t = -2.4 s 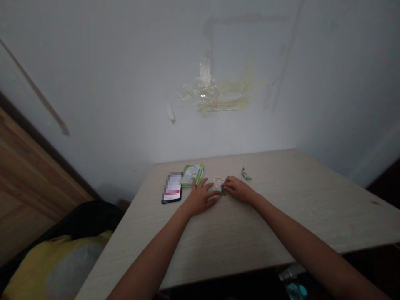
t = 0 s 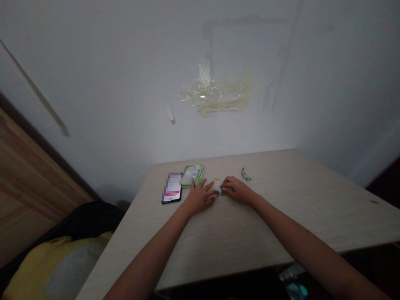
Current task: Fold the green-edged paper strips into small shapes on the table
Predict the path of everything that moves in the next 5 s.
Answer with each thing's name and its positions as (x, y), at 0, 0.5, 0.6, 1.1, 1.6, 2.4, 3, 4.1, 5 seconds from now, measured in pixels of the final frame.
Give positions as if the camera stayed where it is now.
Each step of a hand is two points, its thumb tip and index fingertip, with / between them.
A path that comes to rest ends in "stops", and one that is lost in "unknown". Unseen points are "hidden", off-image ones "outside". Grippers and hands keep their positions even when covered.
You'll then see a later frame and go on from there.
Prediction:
left hand: (214, 200)/(219, 194) (215, 202)/(221, 197) (215, 201)/(221, 197) (211, 194)/(213, 189) (211, 193)/(213, 189) (212, 194)/(214, 189) (214, 197)/(217, 192) (223, 201)/(227, 194) (214, 192)/(215, 187)

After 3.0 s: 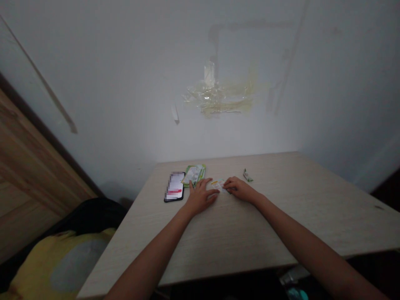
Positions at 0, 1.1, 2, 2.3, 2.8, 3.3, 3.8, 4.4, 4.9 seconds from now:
left hand: (216, 197)/(219, 192) (224, 202)/(228, 195) (216, 193)/(217, 188) (215, 191)/(216, 186) (215, 192)/(216, 187) (218, 197)/(221, 191) (223, 201)/(225, 195) (218, 194)/(219, 191) (215, 191)/(214, 188)

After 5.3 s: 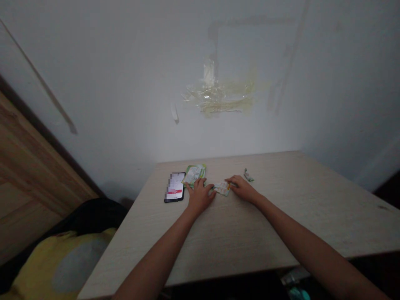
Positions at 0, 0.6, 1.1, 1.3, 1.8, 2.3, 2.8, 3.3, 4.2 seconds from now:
left hand: (215, 192)/(214, 186) (217, 194)/(217, 185) (221, 199)/(219, 187) (221, 201)/(219, 189) (220, 196)/(219, 194) (218, 191)/(219, 189) (218, 194)/(222, 188) (219, 195)/(222, 189) (220, 198)/(223, 191)
right hand: (231, 186)/(225, 181) (231, 189)/(221, 188) (230, 190)/(222, 190) (230, 190)/(221, 190) (227, 192)/(221, 190) stops

